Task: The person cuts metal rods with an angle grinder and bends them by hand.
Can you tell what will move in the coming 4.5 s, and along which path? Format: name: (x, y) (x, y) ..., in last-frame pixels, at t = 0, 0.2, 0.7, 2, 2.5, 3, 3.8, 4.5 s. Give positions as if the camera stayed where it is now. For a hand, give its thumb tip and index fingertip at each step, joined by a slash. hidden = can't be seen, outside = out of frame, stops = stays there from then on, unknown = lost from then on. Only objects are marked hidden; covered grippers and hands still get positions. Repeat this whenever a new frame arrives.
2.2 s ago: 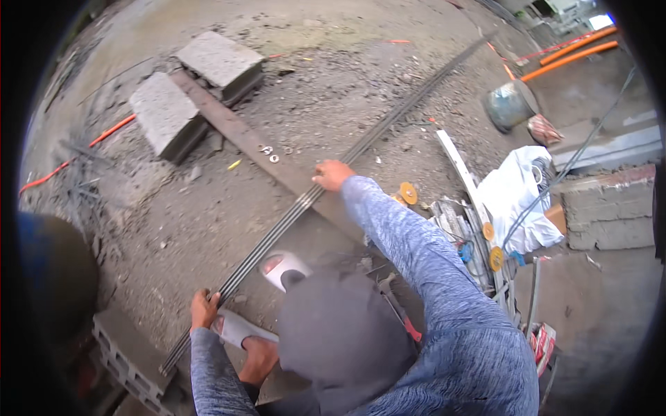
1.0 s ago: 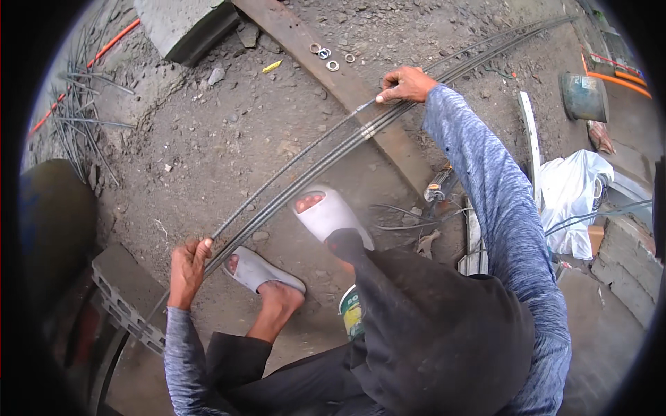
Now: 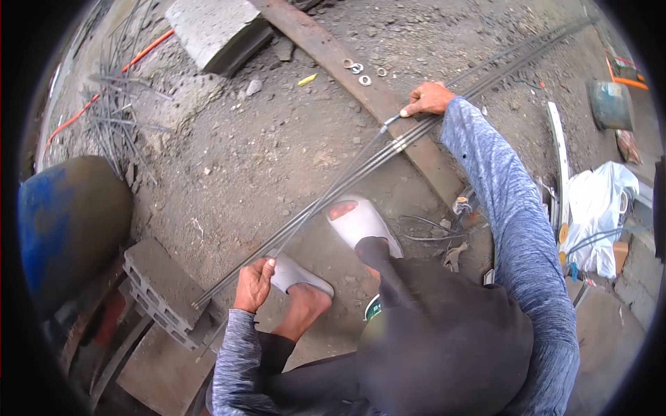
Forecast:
bundle of long steel rods: (489, 77) (472, 77) (481, 73) (479, 79) (483, 80) (481, 76) (482, 77) (477, 70)
short rebar piece: (291, 234) (274, 233) (68, 216) hidden hidden hidden hidden hidden
short rebar piece: hidden hidden hidden (297, 202) (296, 216) (287, 218) (289, 211) (290, 223)
left hand: (272, 261)/(267, 271) (252, 283)/(252, 300) (88, 184)/(75, 190) (277, 222)/(272, 224) (277, 226)/(273, 244) (285, 229)/(270, 238) (273, 224)/(263, 235) (269, 254)/(267, 264)
right hand: (402, 118)/(416, 112) (396, 116)/(411, 109) (403, 116)/(415, 110) (416, 129)/(411, 96) (413, 124)/(412, 97) (405, 124)/(413, 104) (404, 126)/(416, 112) (395, 125)/(407, 110)

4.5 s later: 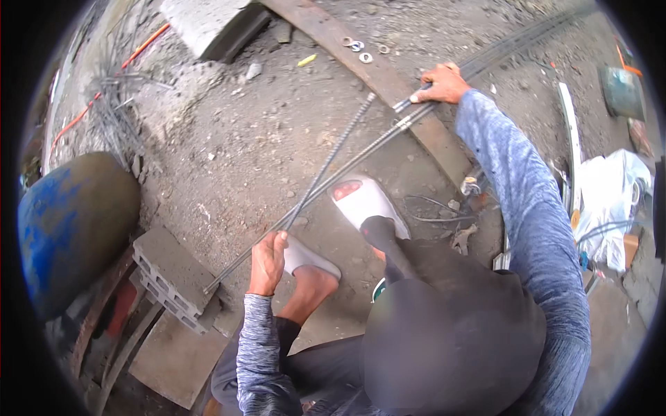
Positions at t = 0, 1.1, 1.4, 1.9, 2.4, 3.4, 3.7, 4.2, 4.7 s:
bundle of long steel rods: (497, 52) (515, 50) (504, 62) (495, 63) (496, 62) (494, 60) (491, 58) stops
short rebar piece: hidden hidden (319, 195) (314, 191) (316, 194) (310, 207) (310, 211) (359, 143) (296, 198)
left hand: (282, 231)/(280, 242) (303, 210)/(299, 210) (306, 209)/(301, 209) (300, 204)/(295, 210) (298, 207)/(293, 220) (297, 217)/(288, 237) (301, 221)/(287, 241) (357, 144)/(320, 160) (297, 209)/(288, 219)
right hand: (413, 104)/(426, 90) (422, 104)/(431, 83) (427, 110)/(431, 83) (431, 117)/(429, 87) (428, 111)/(428, 87) (422, 110)/(432, 94) stops

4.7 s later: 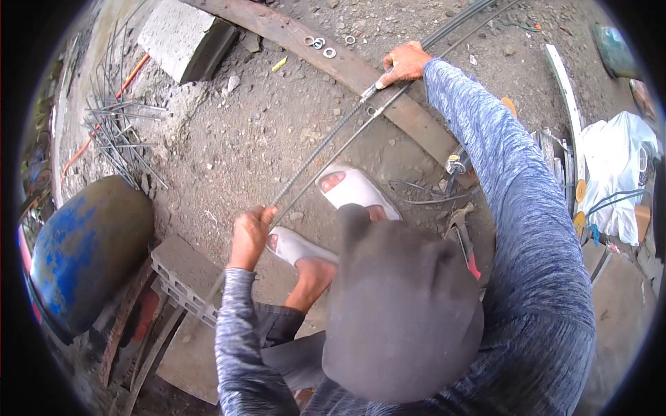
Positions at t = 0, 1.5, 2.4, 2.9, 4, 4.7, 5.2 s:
bundle of long steel rods: (451, 26) (461, 14) (451, 25) (453, 27) (457, 26) (466, 23) (493, 13)
short rebar piece: (290, 204) (300, 192) (293, 187) (298, 193) (291, 187) (265, 153) (226, 198)
left hand: (280, 208)/(275, 218) (298, 208)/(292, 208) (286, 203)/(286, 215) (287, 213)/(286, 229) (279, 216)/(274, 238) (265, 172)/(245, 189) (242, 222)/(250, 234)
right hand: (386, 91)/(399, 76) (399, 97)/(394, 63) (393, 96)/(397, 66) (393, 97)/(398, 70) (389, 95)/(401, 76) (393, 93)/(400, 73) (409, 91)/(416, 66)

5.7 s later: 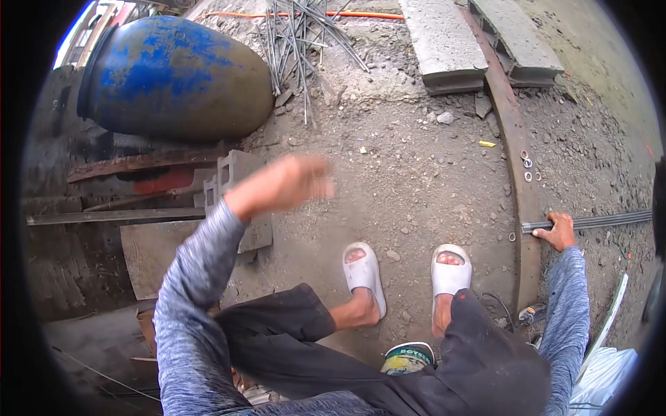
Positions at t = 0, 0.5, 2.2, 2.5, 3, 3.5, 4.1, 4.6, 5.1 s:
bundle of long steel rods: (601, 220) (594, 212) (519, 246) (492, 239) (432, 243) (424, 241) (420, 240) (411, 241) (414, 241)
left hand: (318, 188)/(318, 169) (275, 241)/(276, 242) (349, 263)/(337, 261) (335, 250)/(324, 250) (351, 249)/(340, 246) (352, 247)/(341, 239) (344, 242)/(338, 240) (332, 242)/(328, 241) (331, 244)/(327, 240)
right hand: (535, 235)/(547, 222) (572, 211)/(560, 213) (477, 260)/(487, 241) (452, 243)/(460, 238) (486, 239)/(493, 239) (489, 236)/(494, 235) (478, 234)/(483, 236) (464, 235)/(469, 237) (473, 240)/(476, 237)

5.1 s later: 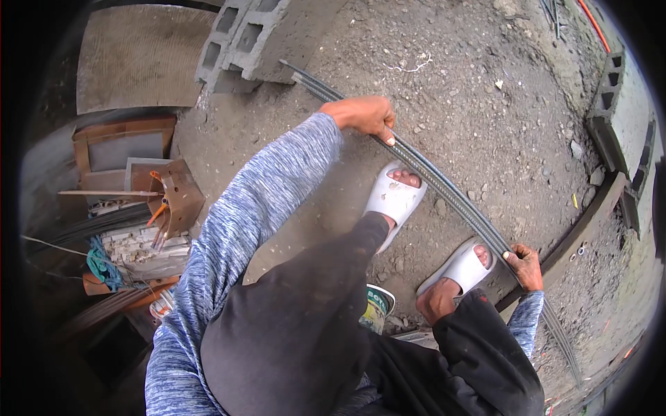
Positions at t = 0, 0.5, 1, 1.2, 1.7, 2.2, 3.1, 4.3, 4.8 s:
left hand: (389, 145)/(382, 134) (375, 136)/(366, 125) (368, 130)/(361, 119) (365, 129)/(358, 118) (382, 150)/(377, 135) (383, 150)/(379, 137) (375, 143)/(371, 131) (370, 144)/(369, 129) (385, 163)/(400, 143)
right hand: (505, 255)/(506, 253) (498, 247)/(499, 245) (495, 242)/(496, 243) (493, 241)/(495, 241) (494, 245)/(495, 243) (498, 253)/(503, 252) (494, 248)/(497, 246) (483, 238)/(489, 237) (483, 251)/(487, 247)

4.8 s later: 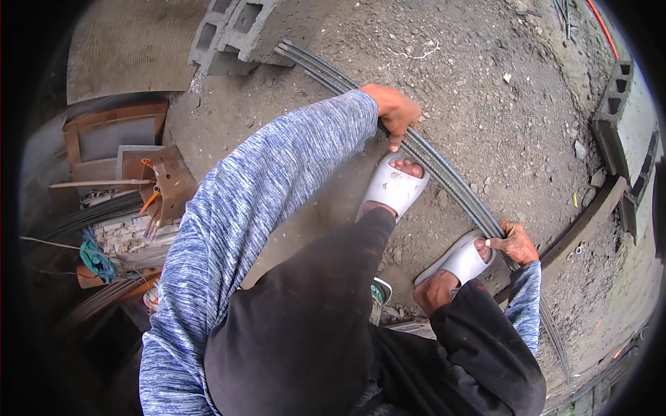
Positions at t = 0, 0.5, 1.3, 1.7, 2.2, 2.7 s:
bundle of long steel rods: (473, 207) (471, 201) (469, 202) (509, 255) (538, 312) (538, 312)
left hand: (387, 151)/(402, 130) (363, 127)/(372, 115) (369, 131)/(381, 109) (377, 130)/(392, 118) (372, 106)/(372, 70) (264, 172)/(296, 162)
right hand: (483, 245)/(487, 240) (472, 224)/(479, 220) (467, 222)/(482, 201) (477, 236)/(493, 221) (558, 288)/(548, 251) (481, 348)/(483, 323)

